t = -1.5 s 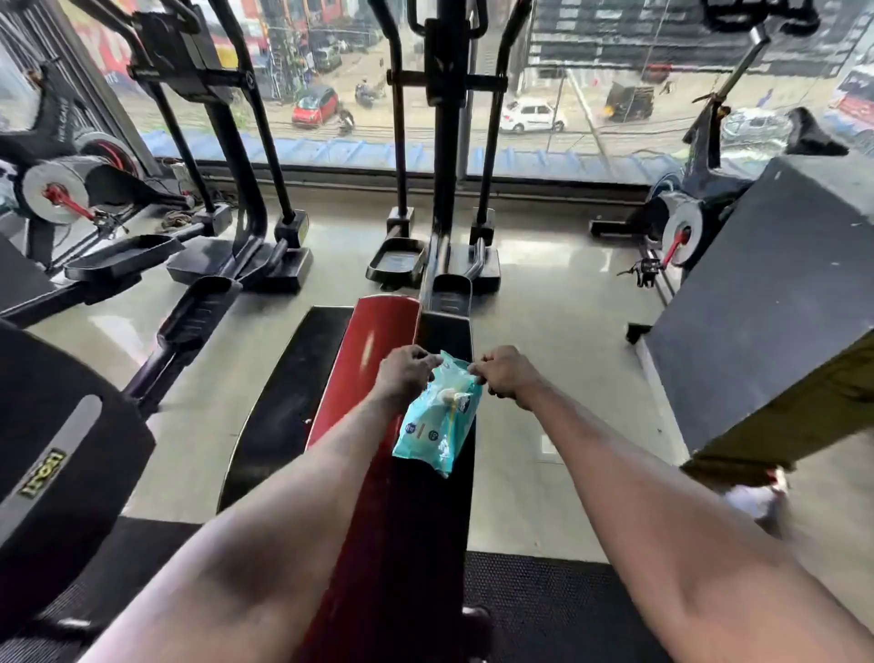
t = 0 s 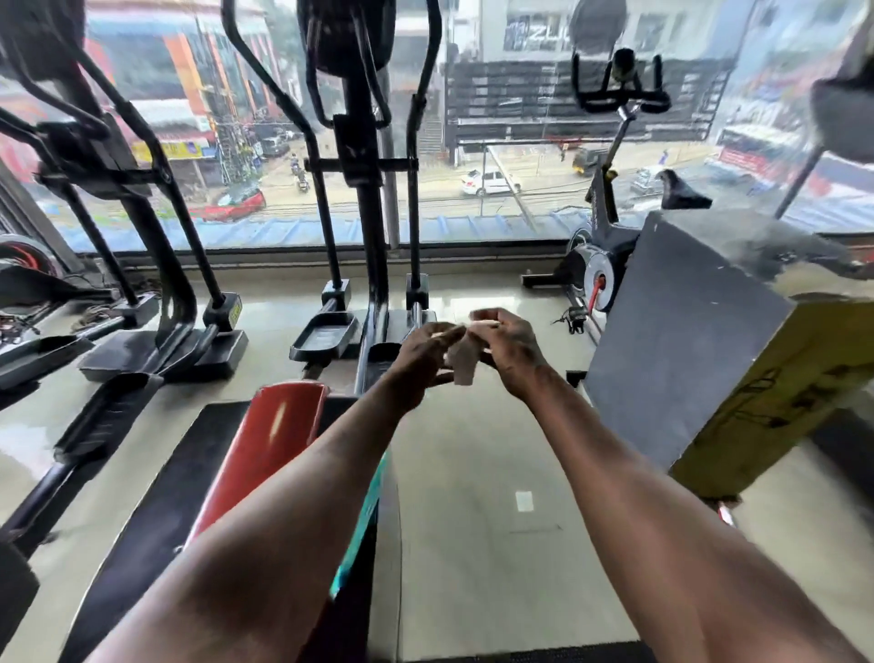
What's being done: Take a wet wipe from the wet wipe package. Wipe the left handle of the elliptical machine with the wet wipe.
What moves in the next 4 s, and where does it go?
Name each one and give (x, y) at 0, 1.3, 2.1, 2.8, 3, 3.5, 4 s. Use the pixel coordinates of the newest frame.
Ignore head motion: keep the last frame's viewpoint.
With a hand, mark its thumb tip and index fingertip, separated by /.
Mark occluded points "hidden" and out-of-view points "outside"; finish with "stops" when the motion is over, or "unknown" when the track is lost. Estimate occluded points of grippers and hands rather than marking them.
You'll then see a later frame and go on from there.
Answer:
white wet wipe: (463, 358) (506, 74) (455, 3) outside outside outside outside
left hand: (473, 330)/(471, 336) (497, 65)/(500, 70) outside outside outside outside outside
right hand: (478, 327)/(475, 316) (506, 64)/(507, 66) outside/(454, 12) outside outside outside outside

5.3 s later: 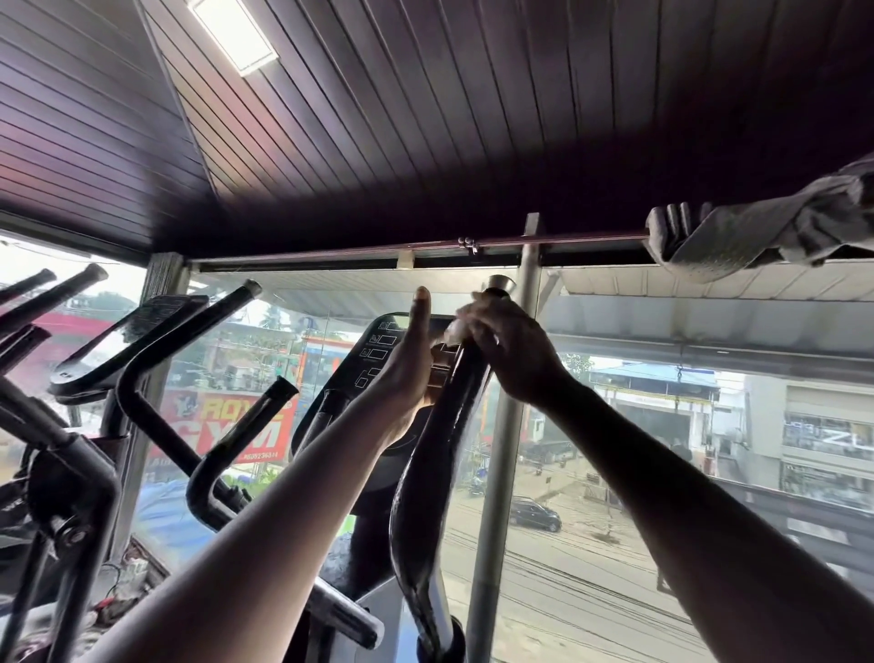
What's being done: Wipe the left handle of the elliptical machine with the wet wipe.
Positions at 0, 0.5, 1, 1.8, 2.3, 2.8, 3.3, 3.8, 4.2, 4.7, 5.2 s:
white wet wipe: (455, 332) (440, 354) (441, 357) (487, 363) (487, 342) (490, 319) (467, 390) (436, 447) (409, 496) (373, 561) (376, 517)
left hand: (421, 285)/(448, 319) (408, 304)/(452, 344) (406, 310)/(453, 351) (440, 331)/(459, 362) (463, 302)/(479, 334) (503, 296)/(497, 330) (405, 317)/(453, 366) (360, 387)/(411, 420) unknown
right hand: (469, 323)/(454, 334) (451, 340)/(442, 355) (455, 342)/(446, 354) (495, 364)/(484, 350) (491, 357)/(478, 355) (506, 329)/(495, 308) (478, 420)/(455, 396) (416, 523)/(399, 507) unknown

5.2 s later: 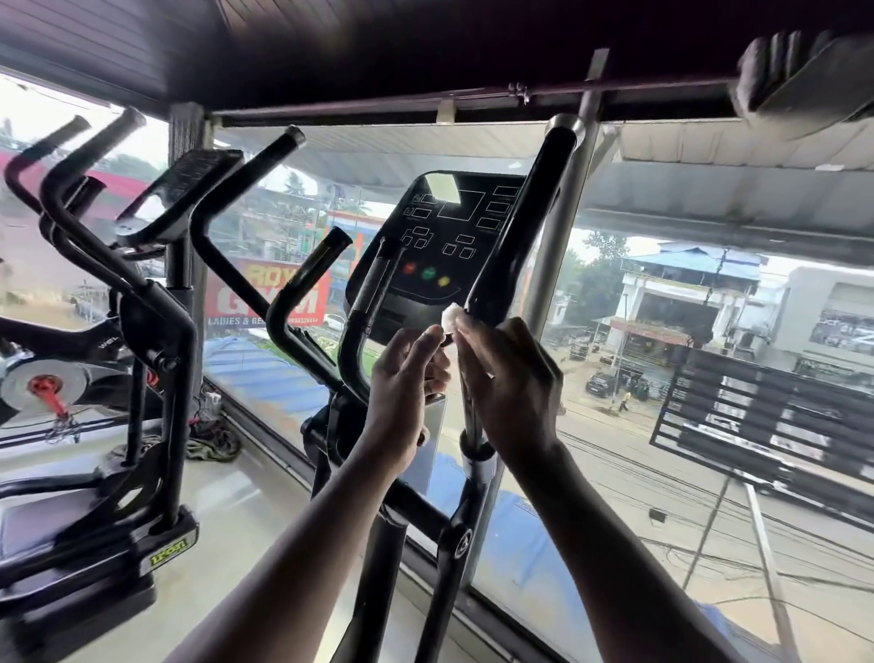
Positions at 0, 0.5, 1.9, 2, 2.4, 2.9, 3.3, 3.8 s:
white wet wipe: (452, 320) (465, 375) (490, 410) (488, 419) (487, 426) (474, 429) (476, 431) (470, 440)
left hand: (440, 333)/(447, 346) (450, 357)/(450, 357) (487, 341)/(495, 350) (494, 348)/(497, 358) (485, 345)/(492, 351) (501, 376)/(498, 372) (501, 386)/(496, 385) (498, 400)/(493, 405)
right hand: (460, 330)/(460, 312) (473, 394)/(465, 383) (465, 393)/(483, 399) (463, 396)/(479, 403) (463, 405)/(480, 406) (478, 430)/(484, 414) (474, 430)/(488, 404) (473, 442)/(484, 408)

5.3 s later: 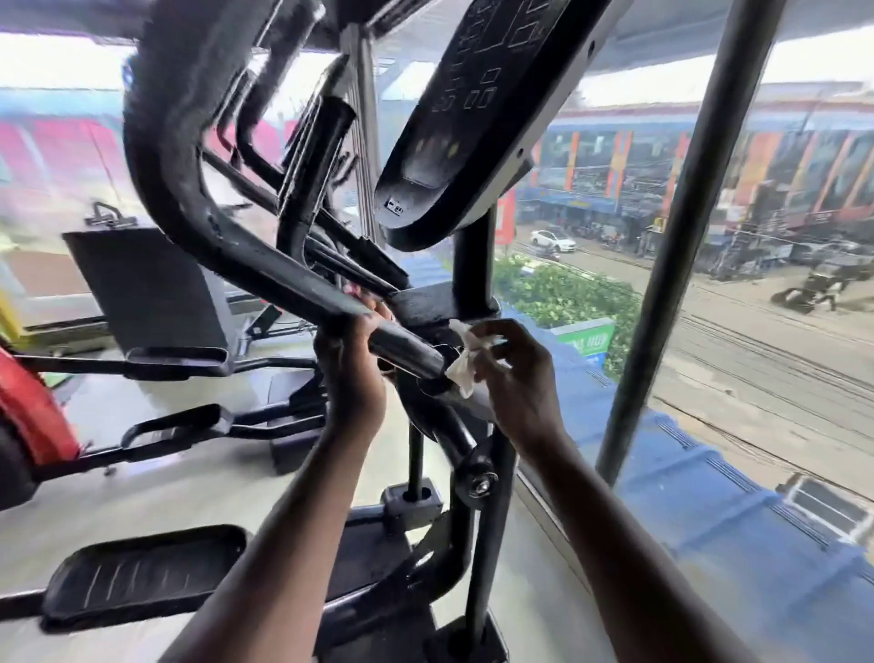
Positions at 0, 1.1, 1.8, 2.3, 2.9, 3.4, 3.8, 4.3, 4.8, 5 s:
white wet wipe: (466, 358) hidden (327, 315) (273, 249) (205, 178) (231, 185) (232, 180) (274, 10) outside (260, 49)
left hand: (378, 317)/(389, 309) (282, 255)/(312, 257) (193, 259)/(158, 204) (137, 96)/(127, 114) (111, 112)/(183, 150) outside/(149, 74) outside/(172, 27) outside/(201, 38) outside/(194, 19) outside
right hand: (469, 344)/(466, 338) (326, 308)/(301, 277) (338, 283)/(307, 271) (285, 204)/(273, 215) (216, 198)/(185, 157) (227, 175)/(237, 172) (237, 137)/(241, 113) (281, 13)/outside outside (261, 59)/(250, 16)

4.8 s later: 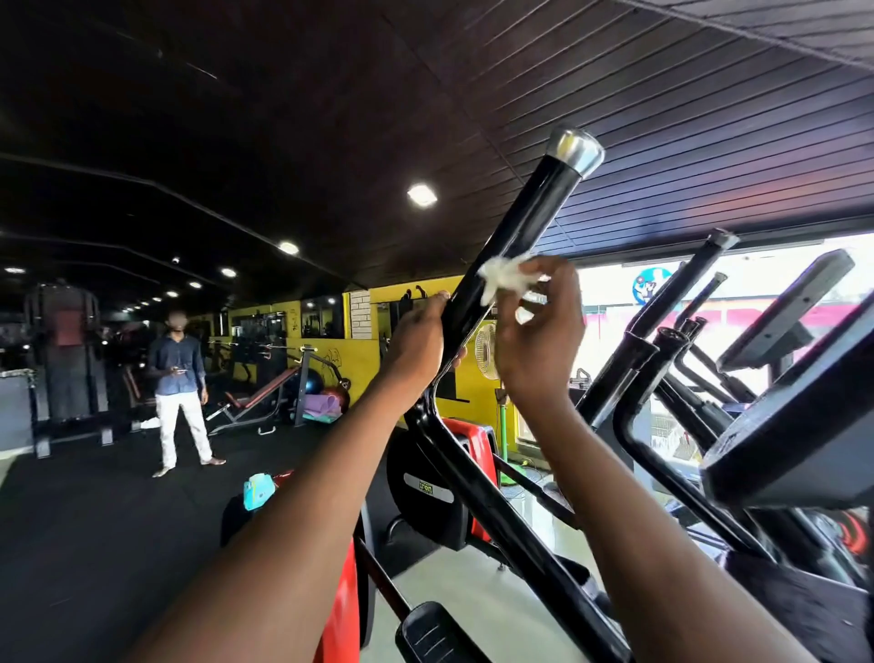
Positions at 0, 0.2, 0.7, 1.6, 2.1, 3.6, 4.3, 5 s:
white wet wipe: (504, 278) (461, 345) (499, 291) (568, 178) (540, 189) (474, 346) (442, 396) (436, 424)
left hand: (444, 292)/(468, 324) (450, 281)/(470, 315) (484, 226)/(505, 276) (516, 186)/(541, 234) (516, 173)/(541, 233) (449, 276)/(476, 312) (402, 324)/(449, 358) (405, 414)/(457, 423)
right hand: (512, 293)/(512, 277) (462, 349)/(458, 332) (499, 292)/(496, 272) (577, 194)/(574, 170) (551, 192)/(552, 174) (464, 347)/(437, 356) (436, 398)/(445, 439) (439, 422)/(443, 422)

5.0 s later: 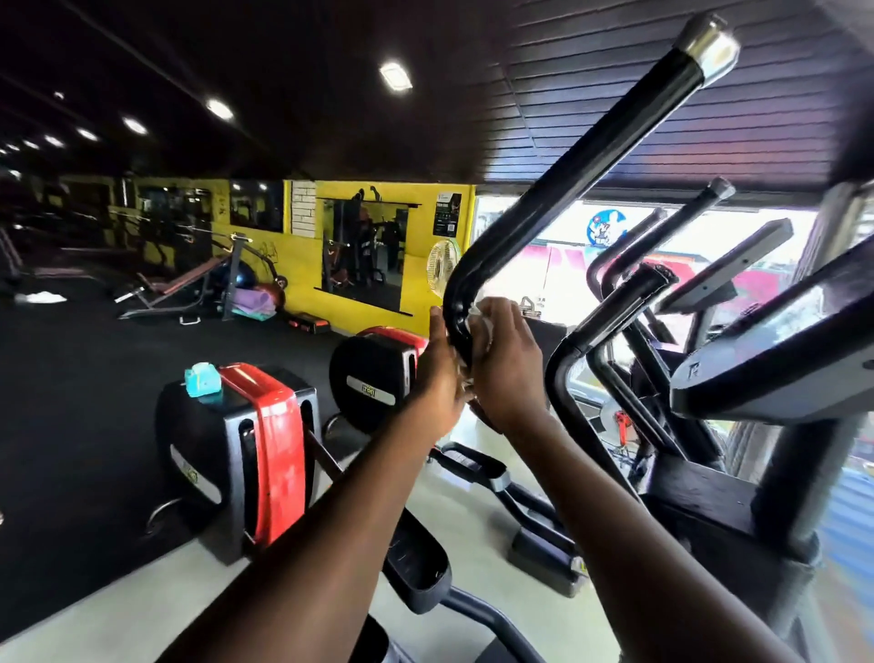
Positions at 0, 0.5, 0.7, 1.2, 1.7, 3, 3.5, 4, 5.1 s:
left hand: (436, 313)/(487, 327) (455, 341)/(487, 346) (442, 336)/(498, 350) (449, 343)/(499, 352) (439, 324)/(481, 337) (546, 413)/(545, 422) (522, 372)/(530, 379) (403, 286)/(451, 289) (396, 284)/(449, 291)
right hand: (481, 323)/(482, 324) (462, 322)/(473, 345) (516, 373)/(522, 422) (461, 367)/(478, 328) (468, 380)/(487, 328) (562, 522)/(592, 495) (556, 422)/(552, 453) (455, 311)/(461, 313) (442, 297)/(460, 283)

